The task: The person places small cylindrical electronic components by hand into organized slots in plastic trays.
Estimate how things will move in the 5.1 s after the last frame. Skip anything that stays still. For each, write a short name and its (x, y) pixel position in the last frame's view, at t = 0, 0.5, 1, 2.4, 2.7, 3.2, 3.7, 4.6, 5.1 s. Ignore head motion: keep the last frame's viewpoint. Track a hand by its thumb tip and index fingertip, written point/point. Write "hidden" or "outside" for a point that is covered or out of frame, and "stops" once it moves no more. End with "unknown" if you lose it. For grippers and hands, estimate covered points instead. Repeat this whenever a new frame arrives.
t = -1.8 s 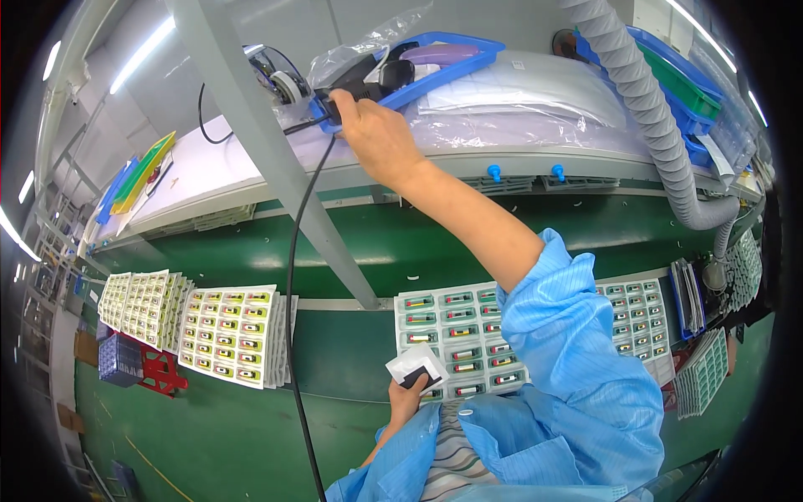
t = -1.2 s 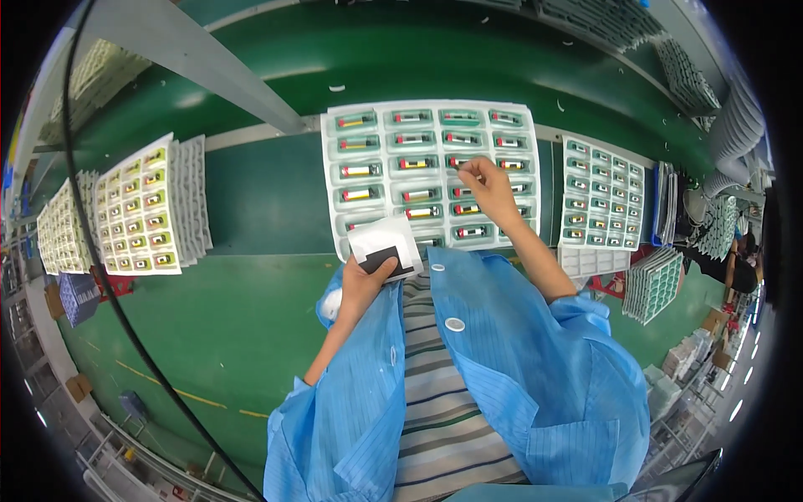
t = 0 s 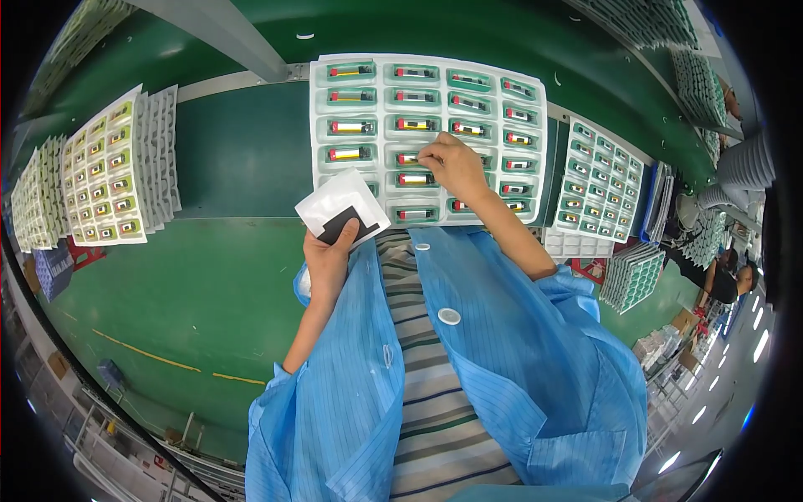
white backing sheet with black stickers: (343, 211) (344, 209) (345, 207) (297, 250) (312, 255) (287, 199) (339, 160) (366, 209) (337, 193)
right hand: (425, 158)/(424, 157) (425, 156)/(426, 155) (429, 162)/(442, 154) (427, 180)/(428, 183) (416, 178)/(421, 179) (390, 189)/(397, 182) (384, 198)/(384, 194) (389, 222)/(393, 216) (431, 218)/(430, 218)

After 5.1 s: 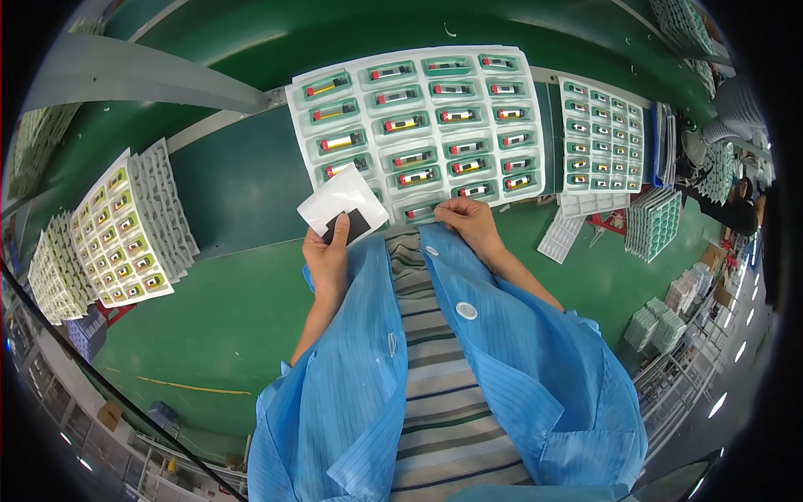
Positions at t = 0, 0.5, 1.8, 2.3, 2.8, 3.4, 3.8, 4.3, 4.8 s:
white backing sheet with black stickers: (343, 208) (328, 204) (350, 219) (342, 217) (304, 234) (307, 229) (305, 228) (299, 208) (299, 209)
left hand: (342, 217)/(339, 208) (327, 211)/(325, 200) (345, 225)/(348, 212) (348, 230)/(340, 219) (310, 246)/(305, 236) (313, 240)/(306, 231) (311, 240)/(305, 232) (302, 219)/(300, 210) (301, 219)/(295, 211)
right hand: (439, 211)/(439, 211) (439, 214)/(440, 212) (409, 216)/(414, 207) (376, 230)/(378, 224) (335, 79)/(337, 81) (342, 81)/(343, 83) (340, 86)/(346, 80) (313, 191)/(309, 182) (327, 183)/(328, 179)

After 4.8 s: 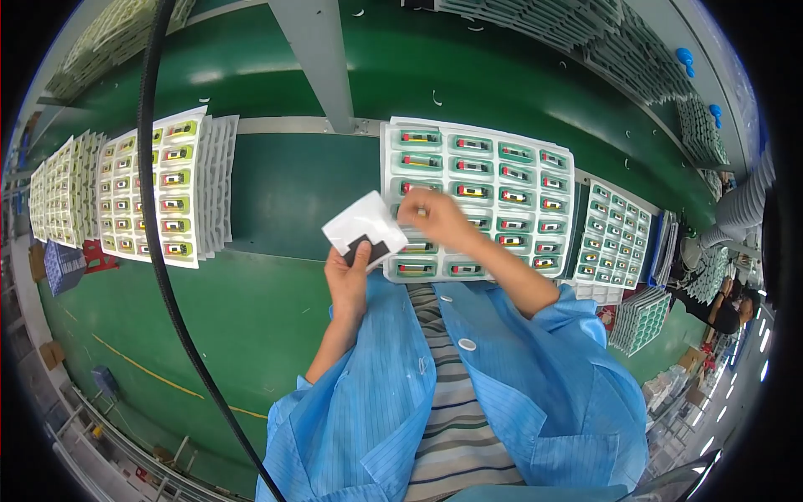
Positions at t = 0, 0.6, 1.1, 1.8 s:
white backing sheet with black stickers: (365, 233) (361, 242) (360, 242) (344, 219)
left hand: (365, 243)/(359, 235) (361, 253)/(356, 245) (361, 252)/(356, 243) (345, 228)/(341, 222)
right hand: (404, 219)/(405, 215) (425, 160)/(427, 159) (426, 160)/(428, 158) (427, 161)/(438, 155)

